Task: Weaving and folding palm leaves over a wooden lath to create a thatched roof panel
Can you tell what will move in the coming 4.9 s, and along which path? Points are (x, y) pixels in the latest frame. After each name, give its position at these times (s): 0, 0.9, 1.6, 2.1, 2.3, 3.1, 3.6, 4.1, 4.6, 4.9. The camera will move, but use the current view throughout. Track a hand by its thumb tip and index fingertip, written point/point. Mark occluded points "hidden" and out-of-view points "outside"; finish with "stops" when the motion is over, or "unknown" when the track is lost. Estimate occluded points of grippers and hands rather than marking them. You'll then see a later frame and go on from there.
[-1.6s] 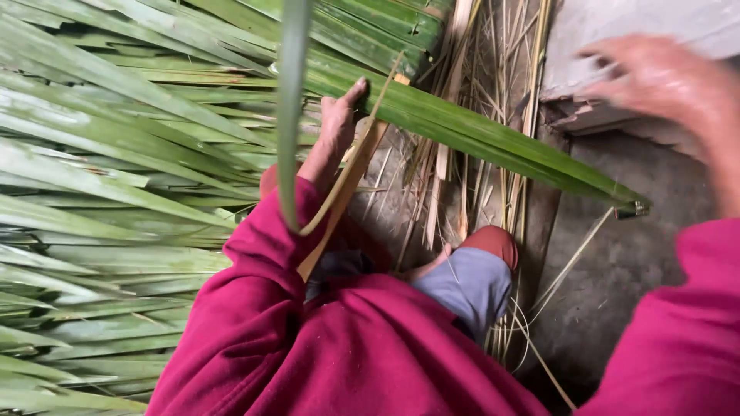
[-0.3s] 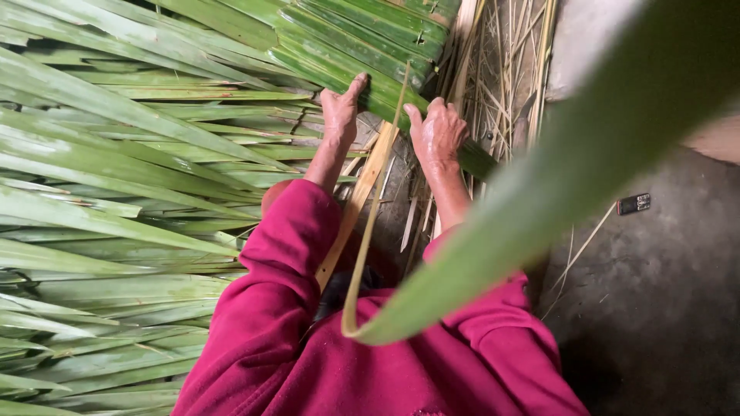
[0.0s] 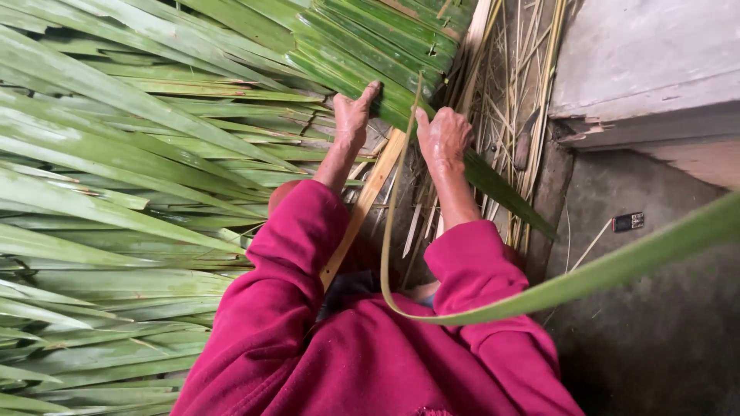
green palm leaf: (395, 106) (399, 108) (408, 118) (409, 113) (408, 115) (406, 118) (400, 108) (397, 102) (374, 91) (366, 94)
left hand: (378, 86)/(372, 89) (387, 89)/(378, 87) (402, 105)/(396, 107) (399, 102)/(394, 106) (401, 103)/(395, 107) (400, 103)/(393, 103) (400, 101)/(375, 121) (382, 86)/(375, 91) (364, 64)/(357, 68) (356, 73)/(352, 78)
right hand: (418, 113)/(434, 128) (412, 107)/(434, 122) (410, 107)/(433, 121) (410, 103)/(428, 121) (412, 104)/(425, 122) (414, 106)/(426, 114) (419, 95)/(424, 101) (417, 93)/(437, 102) (416, 103)/(424, 106) (428, 107)/(426, 108)

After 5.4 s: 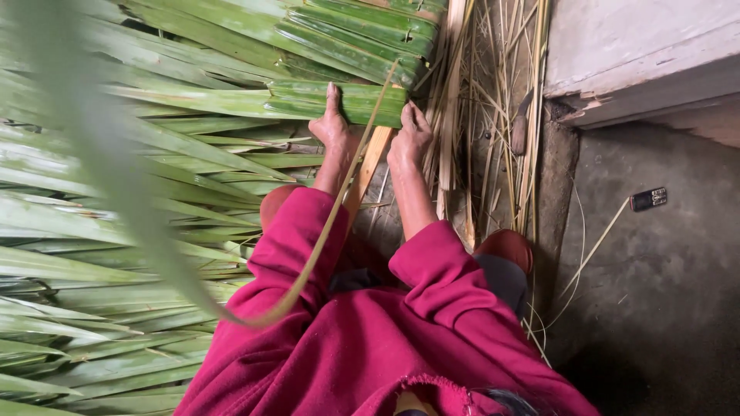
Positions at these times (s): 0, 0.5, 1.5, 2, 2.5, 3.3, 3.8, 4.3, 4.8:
green palm leaf: (347, 103) (350, 100) (354, 90) (360, 89) (361, 86) (346, 84) (345, 83) (344, 85) (340, 78)
long thin palm stitching strip: (260, 321) (260, 321) (260, 321) (260, 321) (260, 321) (260, 321) (260, 321) (260, 321) (226, 313)
left hand: (332, 81)/(332, 98) (335, 76)/(336, 96) (339, 72)/(345, 80) (348, 62)/(346, 76) (351, 59)/(354, 78) (378, 79)/(379, 86) (379, 81)/(379, 75) (383, 82)/(381, 77) (385, 78)/(385, 76)
right hand: (409, 101)/(413, 97) (414, 98)/(417, 97) (414, 99)/(419, 94) (409, 81)/(417, 79) (411, 83)/(424, 82) (401, 80)/(404, 71) (400, 81)/(406, 71) (401, 83)/(407, 71) (437, 4)/outside

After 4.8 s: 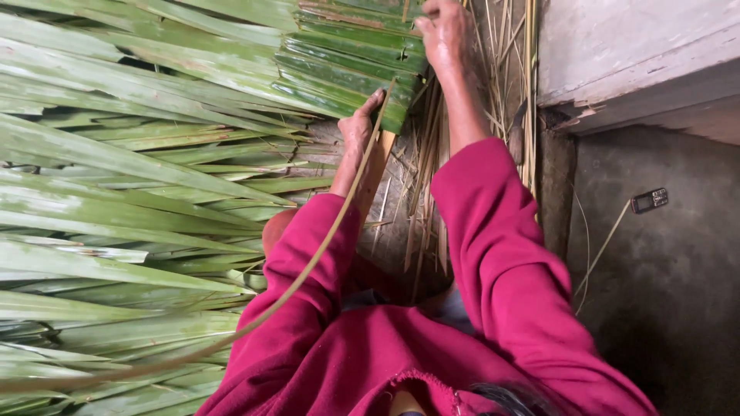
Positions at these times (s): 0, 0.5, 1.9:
long thin palm stitching strip: (237, 335) (261, 352) (274, 339)
right hand: (423, 23)/(424, 16) (410, 4)/(413, 4) (397, 76)/(399, 78)

